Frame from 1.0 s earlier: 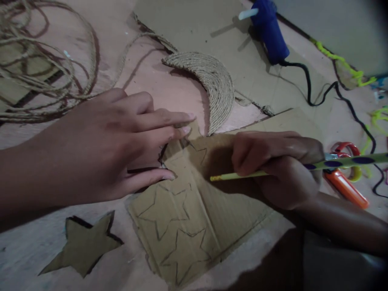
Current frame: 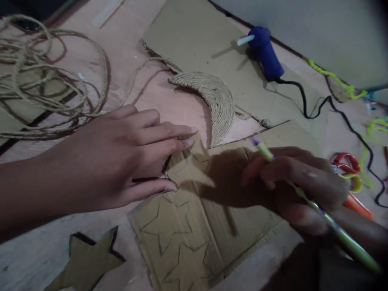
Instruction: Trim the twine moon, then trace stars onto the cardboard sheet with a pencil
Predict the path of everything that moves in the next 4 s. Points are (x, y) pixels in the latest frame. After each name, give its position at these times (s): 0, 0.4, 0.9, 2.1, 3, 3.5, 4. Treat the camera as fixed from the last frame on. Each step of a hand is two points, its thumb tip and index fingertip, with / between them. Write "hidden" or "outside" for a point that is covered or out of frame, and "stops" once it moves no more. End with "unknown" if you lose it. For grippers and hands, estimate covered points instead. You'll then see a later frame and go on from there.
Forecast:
yellow-green pencil with purple dots: (309, 200) (296, 173) (295, 169) (290, 164) (261, 136) (261, 133) (260, 132)
left hand: (171, 172)/(190, 146) (168, 171)/(188, 143) (168, 174)/(191, 144) (167, 181)/(190, 144) (179, 177)/(193, 146) (179, 183)/(183, 149) (177, 175)/(181, 151)
right hand: (257, 186)/(251, 180) (233, 165)/(222, 184) (235, 166)/(231, 185) (235, 161)/(238, 182) (205, 150)/(209, 174) (202, 147)/(208, 170) (200, 143)/(208, 172)

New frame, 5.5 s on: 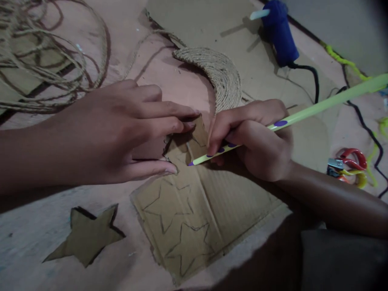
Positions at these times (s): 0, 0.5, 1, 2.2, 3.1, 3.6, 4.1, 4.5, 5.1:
yellow-green pencil with purple dots: (279, 124) (281, 165) (284, 203) (282, 202) (282, 208) (284, 204) (289, 196) (304, 137) (322, 228)
left hand: (178, 157)/(186, 130) (175, 156)/(189, 130) (177, 163)/(193, 127) (177, 162)/(191, 130) (175, 158)/(189, 129) (173, 162)/(193, 126) (171, 163)/(192, 128) (175, 162)/(187, 132) (179, 180)/(193, 129)

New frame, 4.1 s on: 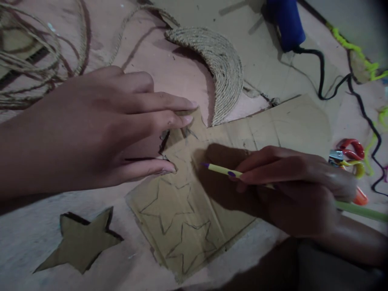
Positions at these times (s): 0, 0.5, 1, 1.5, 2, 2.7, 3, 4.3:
yellow-green pencil with purple dots: (297, 194) (315, 129) (338, 231) (303, 214) (298, 225) (291, 216) (293, 212) hidden
left hand: (168, 161)/(190, 122) (173, 160)/(185, 127) (178, 179)/(190, 123) (175, 181)/(192, 130) (175, 181)/(192, 130) (175, 181)/(192, 129) (173, 180)/(190, 129) (202, 193)/(208, 184)
right hand: (240, 172)/(230, 178) (298, 114)/(317, 74) (247, 180)/(222, 195) (231, 189)/(209, 198) (224, 193)/(207, 200) (220, 189)/(203, 203) (223, 189)/(205, 204) unknown

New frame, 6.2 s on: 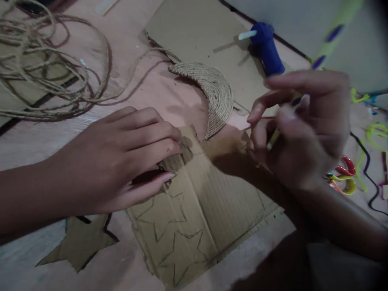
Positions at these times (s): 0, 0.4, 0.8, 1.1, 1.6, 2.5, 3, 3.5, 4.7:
yellow-green pencil with purple dots: (306, 83) (304, 162) (286, 158) (284, 156) (279, 156) (281, 155) (274, 182) (267, 173) (261, 173)
left hand: (170, 166)/(178, 157) (172, 164)/(192, 146) (168, 166)/(188, 145) (170, 168)/(186, 146) (169, 168)/(185, 149) (168, 168)/(183, 147) (173, 174)/(185, 146) (173, 173)/(186, 147) (170, 171)/(185, 147)
right hand: (254, 116)/(258, 89) (216, 155)/(225, 133) (227, 157)/(220, 178) (227, 158)/(218, 176) (226, 157)/(221, 174) (224, 157)/(224, 173) (197, 167)/(198, 165) (219, 165)/(208, 180) (216, 167)/(205, 186)

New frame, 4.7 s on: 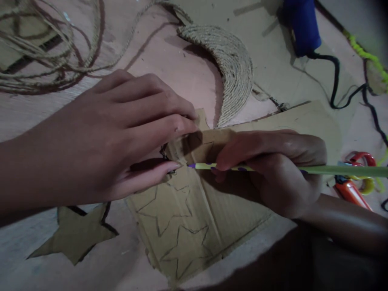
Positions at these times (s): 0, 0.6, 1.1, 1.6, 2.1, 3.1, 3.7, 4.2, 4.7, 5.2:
yellow-green pencil with purple dots: (294, 170) (293, 173) (302, 172) (299, 203) (300, 196) (300, 189) (300, 192) (299, 192) (303, 162) (305, 138)
left hand: (176, 161)/(193, 134) (174, 160)/(193, 135) (175, 162)/(190, 134) (177, 162)/(191, 134) (170, 162)/(189, 135) (174, 164)/(190, 134) (169, 163)/(193, 133) (173, 164)/(192, 134) (177, 159)/(194, 120) (174, 159)/(202, 125)
right hand: (230, 159)/(219, 181) (231, 161)/(220, 187) (201, 179)/(198, 180) (238, 183)/(223, 207) (247, 175)/(225, 199) (250, 167)/(229, 191) (250, 168)/(231, 192) (248, 169)/(230, 194) (238, 195)/(236, 195) (232, 147)/(222, 167)

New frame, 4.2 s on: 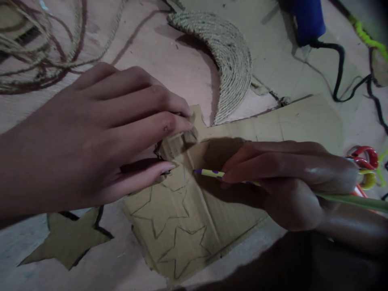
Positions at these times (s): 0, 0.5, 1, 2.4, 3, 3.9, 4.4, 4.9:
yellow-green pencil with purple dots: (300, 192) (305, 161) (308, 135) (315, 127) (327, 111) (322, 148) (356, 135) outside
left hand: (168, 164)/(187, 132) (171, 159)/(189, 117) (169, 159)/(198, 122) (170, 156)/(201, 120) (171, 158)/(189, 122) (168, 154)/(195, 121) (170, 156)/(191, 121) (165, 152)/(187, 122)
right hand: (246, 167)/(227, 194) (234, 197)/(233, 197) (229, 145)/(218, 166) (226, 139)/(241, 170) (239, 125)/(250, 156) (244, 149)/(240, 170) (259, 113)/(253, 129) (308, 66)/(246, 112)

